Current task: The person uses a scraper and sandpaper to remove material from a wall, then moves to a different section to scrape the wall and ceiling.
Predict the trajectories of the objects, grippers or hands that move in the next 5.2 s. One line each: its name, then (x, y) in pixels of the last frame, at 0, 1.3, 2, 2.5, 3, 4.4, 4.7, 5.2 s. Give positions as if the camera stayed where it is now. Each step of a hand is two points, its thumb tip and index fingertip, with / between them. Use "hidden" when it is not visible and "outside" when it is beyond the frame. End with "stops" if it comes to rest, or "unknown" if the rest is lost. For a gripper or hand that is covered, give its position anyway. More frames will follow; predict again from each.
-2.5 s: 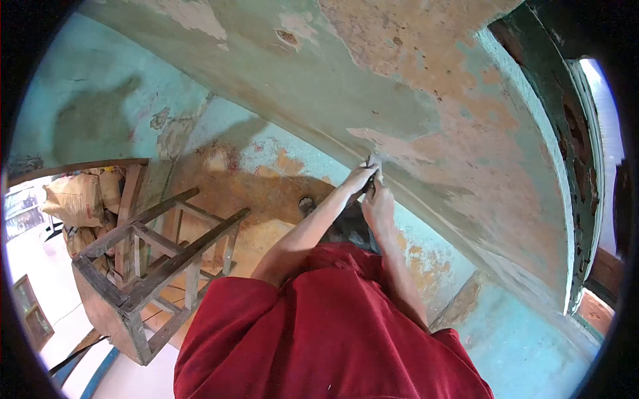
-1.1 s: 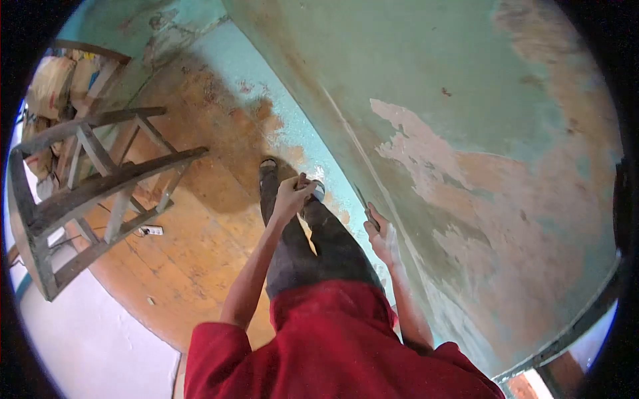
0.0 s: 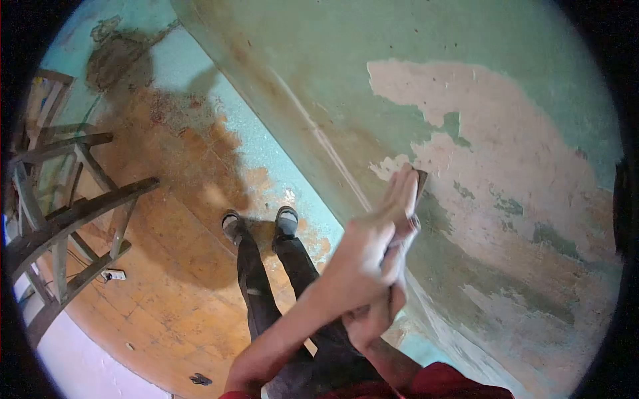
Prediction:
metal paint scraper: (419, 186) (430, 189) (430, 172) (440, 159) (469, 164) (460, 146) (465, 151) (451, 114)
rolled sandpaper: (407, 226) (420, 244) (421, 233) (429, 232) (460, 251) (452, 215) (443, 209) (440, 179)
left hand: (410, 228)/(409, 175) (422, 226)/(416, 172) (419, 202)/(410, 133) (424, 196)/(414, 120) (465, 220)/(469, 143) (463, 205)/(454, 129) (453, 217)/(452, 153) (446, 209)/(431, 139)
right hand: (369, 280)/(381, 252) (367, 288)/(386, 251) (392, 268)/(394, 232) (405, 260)/(404, 218) (415, 266)/(403, 231) (432, 269)/(424, 238) (412, 285)/(405, 235) (428, 261)/(417, 213)

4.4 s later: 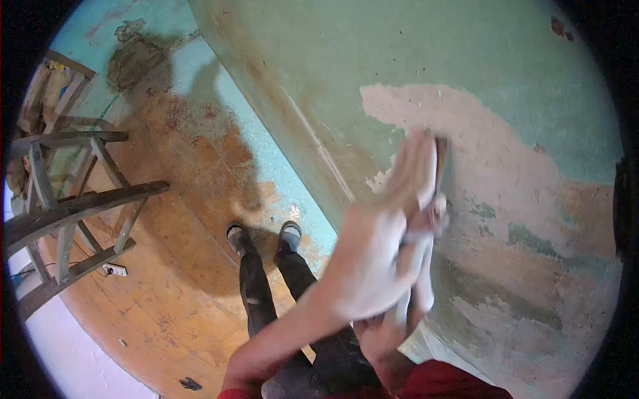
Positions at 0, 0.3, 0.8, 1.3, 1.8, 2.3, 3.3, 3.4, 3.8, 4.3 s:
metal paint scraper: (440, 160) (440, 162) (428, 131) (424, 180) (426, 197) (432, 210) (405, 253) (423, 252) (449, 275) (450, 258)
rolled sandpaper: (427, 218) (421, 214) (419, 188) (412, 238) (409, 248) (422, 266) (398, 285) (412, 297) (438, 320) (431, 306)
left hand: (437, 209)/(430, 143) (430, 221)/(430, 165) (423, 214)/(412, 153) (407, 197)/(399, 137) (416, 230)/(414, 180) (419, 241)/(418, 183) (405, 285)/(399, 243) (418, 289)/(412, 244) (434, 311)/(444, 260) (434, 294)/(442, 248)
right hand: (416, 273)/(411, 247) (392, 281)/(389, 239) (406, 260)/(399, 218) (397, 261)/(398, 228) (387, 283)/(391, 254) (393, 304)/(404, 273) (402, 301)/(398, 280) (410, 309)/(412, 284) (428, 329)/(428, 307) (415, 331)/(423, 309)

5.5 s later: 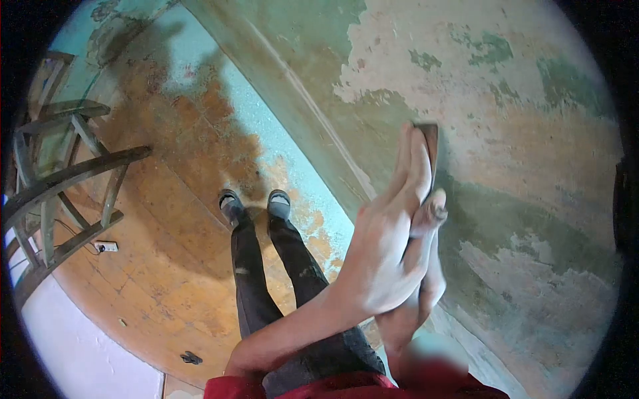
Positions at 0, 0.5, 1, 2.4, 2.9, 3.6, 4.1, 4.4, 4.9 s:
metal paint scraper: (431, 150) (422, 120) (432, 135) (426, 144) (412, 125) (428, 148) (420, 112) (422, 130) (425, 130)
rolled sandpaper: (428, 217) (423, 190) (433, 205) (423, 199) (405, 188) (406, 223) (413, 184) (416, 202) (415, 197)
left hand: (435, 209)/(416, 136) (426, 193)/(418, 124) (428, 187)/(414, 118) (411, 184)/(410, 131) (404, 179)/(391, 113) (413, 193)/(411, 129) (406, 202)/(406, 117) (415, 195)/(411, 124) (418, 201)/(407, 123)
right hand: (409, 255)/(417, 214) (401, 242)/(408, 201) (413, 253)/(403, 215) (402, 240)/(404, 198) (384, 243)/(394, 201) (367, 264)/(387, 226) (373, 240)/(385, 198) (384, 223)/(399, 184) (369, 245)/(408, 204)

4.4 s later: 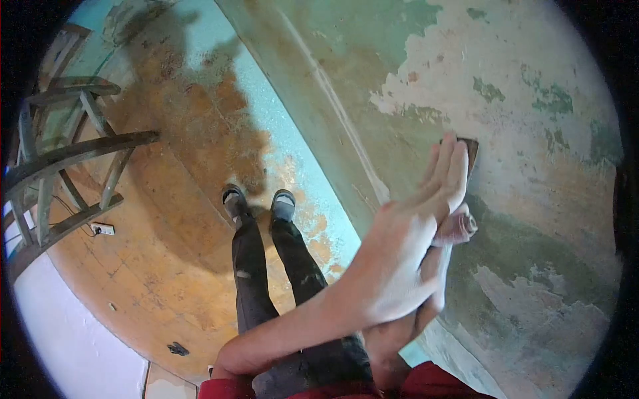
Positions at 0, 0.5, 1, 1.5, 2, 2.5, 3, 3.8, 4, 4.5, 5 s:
metal paint scraper: (470, 158) (471, 157) (462, 120) (485, 206) (495, 187) (501, 155) (484, 180) (464, 141) (427, 66) (410, 60) (444, 80)
rolled sandpaper: (455, 228) (455, 223) (456, 186) (470, 278) (477, 269) (492, 250) (461, 251) (448, 216) (418, 129) (411, 116) (438, 153)
left hand: (454, 221)/(459, 149) (457, 227)/(456, 147) (456, 243)/(470, 181) (473, 254)/(480, 183) (463, 252)/(502, 160) (476, 244)/(502, 151) (473, 212)/(480, 131) (457, 192)/(446, 120) (427, 124)/(414, 60) (402, 120)/(396, 66) (409, 92)/(400, 28)
right hand: (426, 248)/(437, 207) (401, 266)/(439, 227) (419, 256)/(418, 210) (435, 283)/(429, 252) (432, 275)/(439, 229) (455, 283)/(448, 235) (451, 262)/(440, 224) (430, 235)/(431, 198) (415, 190)/(408, 152) (405, 181)/(405, 148) (409, 182)/(413, 144)

